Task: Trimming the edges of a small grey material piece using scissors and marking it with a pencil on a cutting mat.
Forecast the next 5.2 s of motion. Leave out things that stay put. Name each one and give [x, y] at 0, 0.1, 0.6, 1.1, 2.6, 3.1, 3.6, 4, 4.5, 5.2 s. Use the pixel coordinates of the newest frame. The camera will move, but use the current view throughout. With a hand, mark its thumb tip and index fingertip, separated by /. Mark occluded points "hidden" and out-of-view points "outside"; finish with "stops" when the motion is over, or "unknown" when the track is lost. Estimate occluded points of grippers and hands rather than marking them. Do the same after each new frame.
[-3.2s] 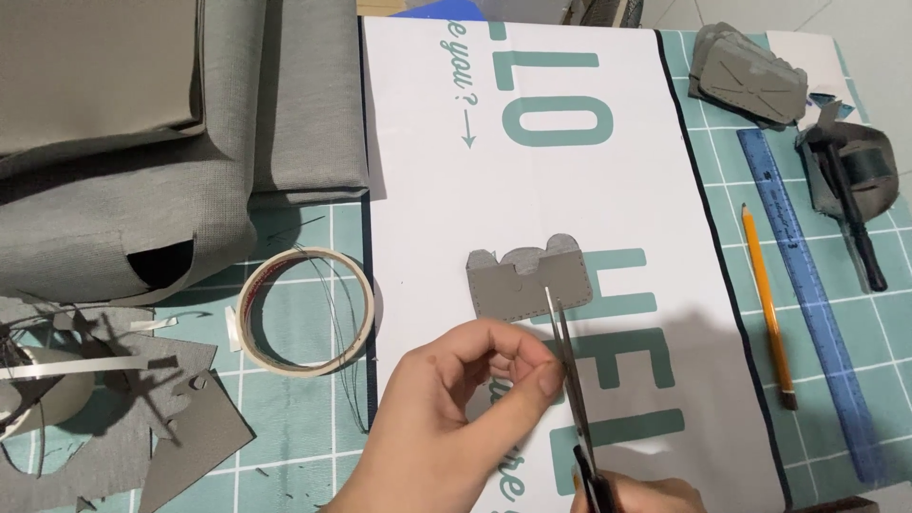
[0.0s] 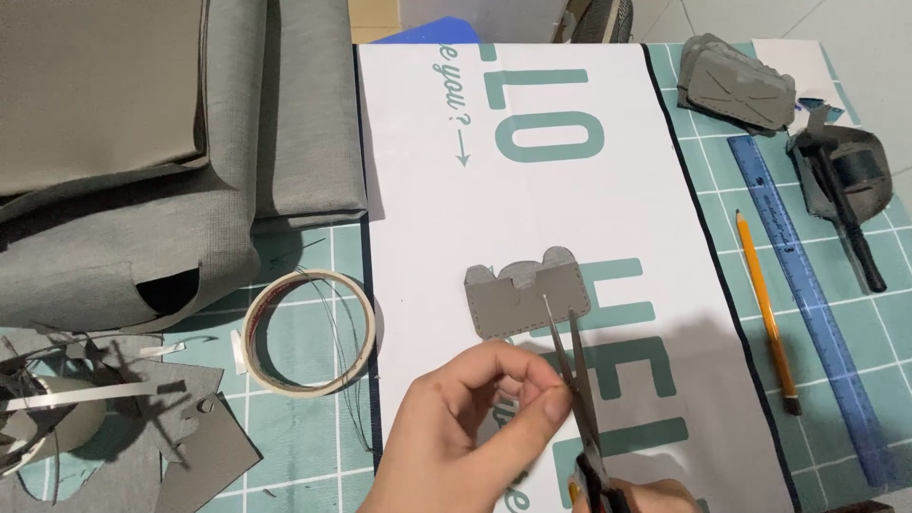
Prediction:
orange-handled scissors: hidden [585, 422] [621, 432] [590, 426] hidden [681, 417] [752, 448] [737, 319] [734, 327] [704, 331]
tiny grey material piece: [567, 389] [567, 389] [564, 381] [574, 392] [572, 395] [563, 392] [587, 429] hidden hidden hidden
left hand: [564, 393]/[563, 395] [562, 394]/[562, 399] [556, 387]/[558, 393] [568, 401]/[567, 396] [561, 396]/[562, 404] [565, 399]/[566, 410] [590, 430]/[587, 444] [477, 326]/[477, 319] [464, 316]/[453, 319] [252, 429]/[234, 390]

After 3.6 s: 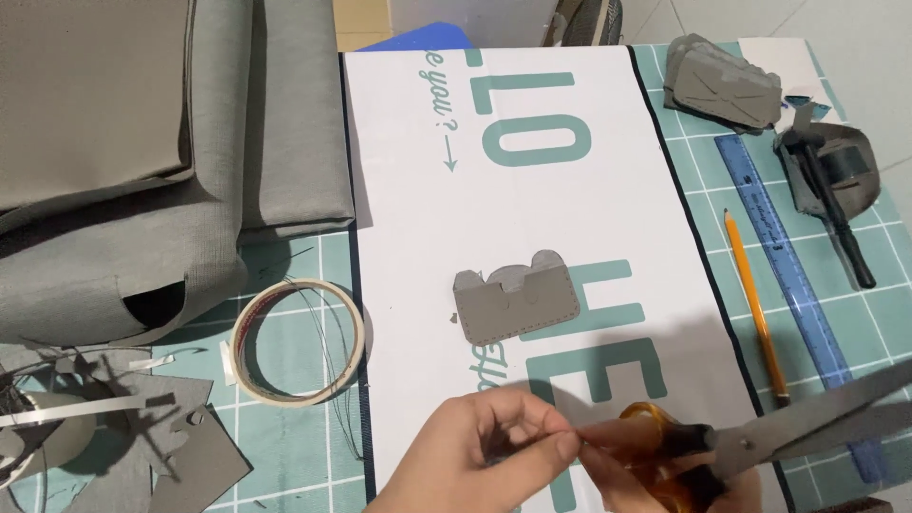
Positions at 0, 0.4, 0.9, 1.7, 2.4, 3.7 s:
orange-handled scissors: [741, 447] [720, 320] [718, 327] [690, 332] [708, 350] [722, 362]
tiny grey material piece: [576, 432] hidden hidden hidden [601, 466] [599, 462]
left hand: [576, 434]/[573, 448] [461, 333]/[462, 325] [451, 322]/[441, 325] [238, 440]/[219, 401] [601, 482]/[629, 459] [595, 455]/[611, 459]
right hand: [660, 416]/[610, 408] [602, 388]/[607, 383] [601, 387]/[622, 394] [639, 397]/[627, 397] [606, 456]/[611, 454] [603, 461]/[609, 453]

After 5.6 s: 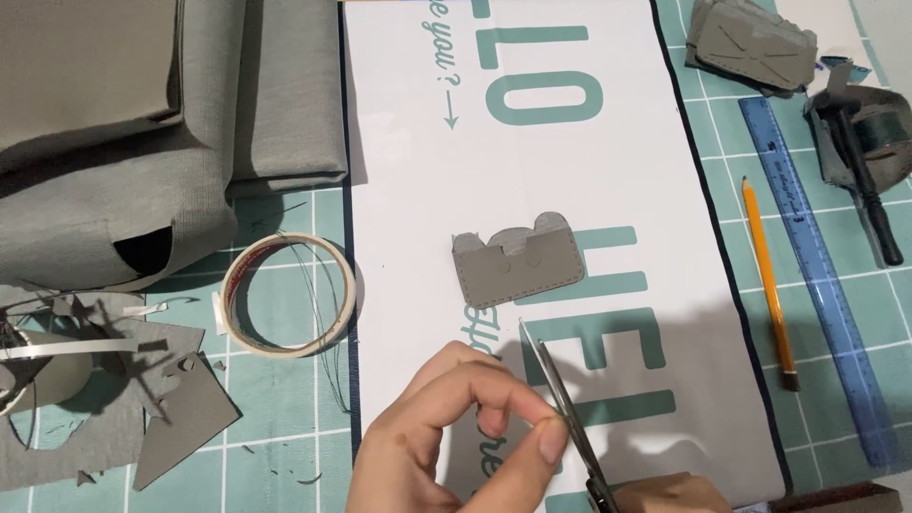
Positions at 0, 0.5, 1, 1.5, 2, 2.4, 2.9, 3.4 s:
orange-handled scissors: hidden hidden [821, 409] [832, 446] [783, 400] [778, 381] [783, 383] [575, 439]
tiny grey material piece: [561, 418] [563, 417] [592, 462] [592, 453] [588, 447] [592, 439] [582, 430] [562, 419]
left hand: [565, 423]/[553, 433] [564, 425]/[553, 434] [593, 452]/[583, 462] [586, 454]/[594, 451] [581, 450]/[588, 444] [586, 436]/[594, 429] [579, 432]/[576, 445] [564, 423]/[551, 436]

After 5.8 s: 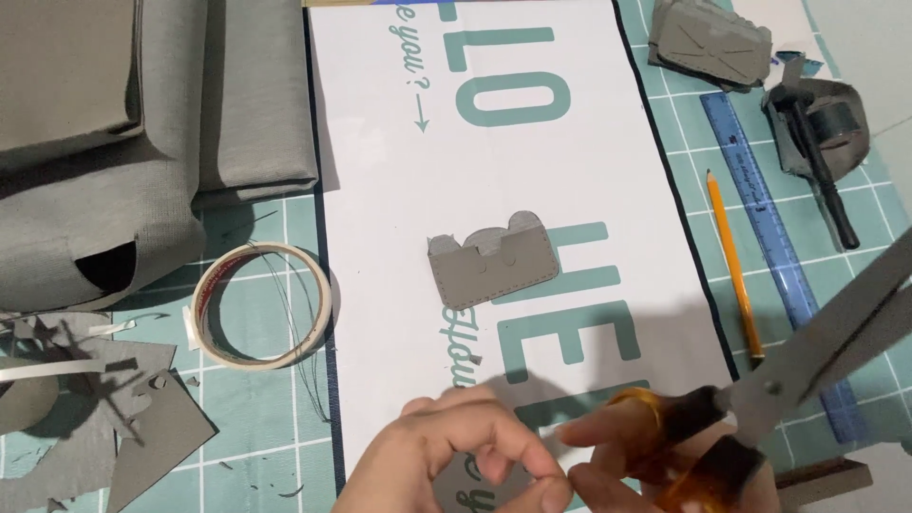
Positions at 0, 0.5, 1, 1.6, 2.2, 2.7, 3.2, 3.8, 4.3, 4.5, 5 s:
orange-handled scissors: [767, 392] [799, 443] [817, 471] [809, 472] [592, 422] [580, 450] [579, 460] [587, 449] [635, 336] stops
tiny grey material piece: [567, 480] [572, 467] [580, 468] [576, 464] [552, 428] [544, 426] [535, 424] [531, 416] [534, 416] [538, 424] [566, 452]
left hand: [576, 488]/[556, 485] [578, 468]/[562, 474] [573, 462]/[570, 462] [572, 464]/[563, 466] [544, 429]/[541, 439] [547, 432]/[534, 440] [543, 422]/[524, 434] [527, 420]/[515, 434] [533, 418]/[525, 435] [541, 428]/[535, 441] [559, 451]/[557, 456]

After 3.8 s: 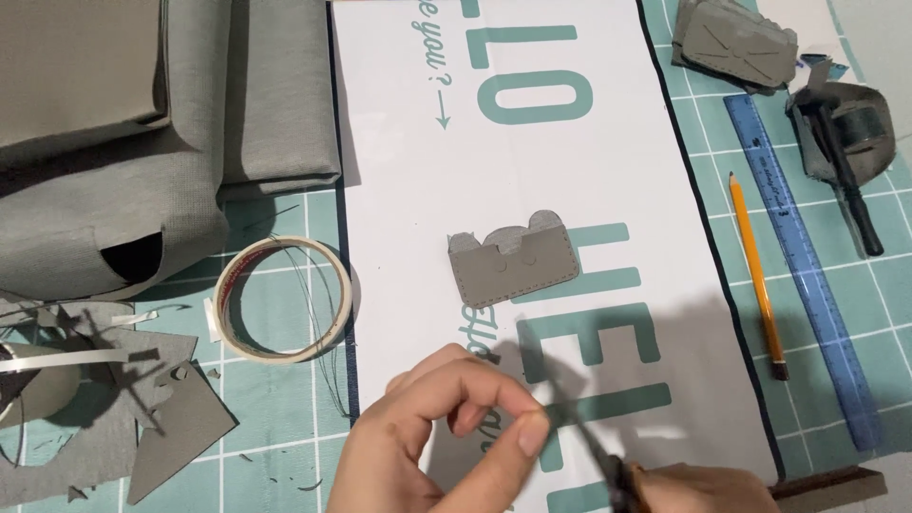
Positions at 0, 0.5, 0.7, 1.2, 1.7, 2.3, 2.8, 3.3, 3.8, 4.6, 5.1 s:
orange-handled scissors: [596, 449] [647, 336] [649, 333] [648, 326] stops
tiny grey material piece: [549, 413] [551, 413] [555, 422] [582, 451] [585, 443] [585, 280] [530, 257] [528, 262] [534, 259] stops
left hand: [545, 417]/[533, 432] [550, 416]/[542, 433] [558, 426]/[551, 439] [575, 449]/[573, 454] [581, 446]/[578, 448] [519, 349]/[529, 303] [498, 324]/[516, 268] [497, 320]/[514, 269] [501, 315]/[517, 259] stops
right hand: outside [680, 405]/[701, 383] [666, 414]/[663, 373] [588, 472]/[574, 442] [586, 464]/[582, 435] [600, 295]/[597, 298] [542, 259]/[537, 267] [542, 261]/[536, 266] [549, 255]/[540, 264] [544, 252]/[546, 267] [537, 255]/[538, 262]

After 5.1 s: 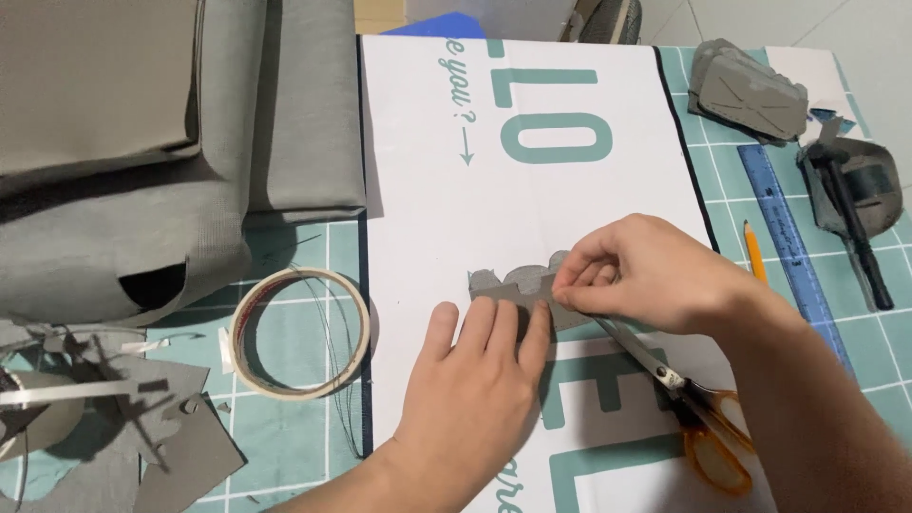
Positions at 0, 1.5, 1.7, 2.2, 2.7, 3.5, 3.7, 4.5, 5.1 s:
left hand: [525, 356]/[541, 303] [523, 346]/[546, 298] [521, 348]/[546, 301] [520, 347]/[550, 299] [522, 347]/[547, 301] [518, 346]/[547, 301] [517, 345]/[548, 301] [519, 347]/[549, 303] [300, 286]/[337, 226]
right hand: [561, 300]/[561, 306] [569, 312]/[563, 306] [569, 312]/[563, 306] [570, 314]/[562, 306] [573, 303]/[567, 304] [566, 306]/[562, 306] [566, 306]/[565, 306] [569, 303]/[566, 305] [836, 240]/[866, 265]

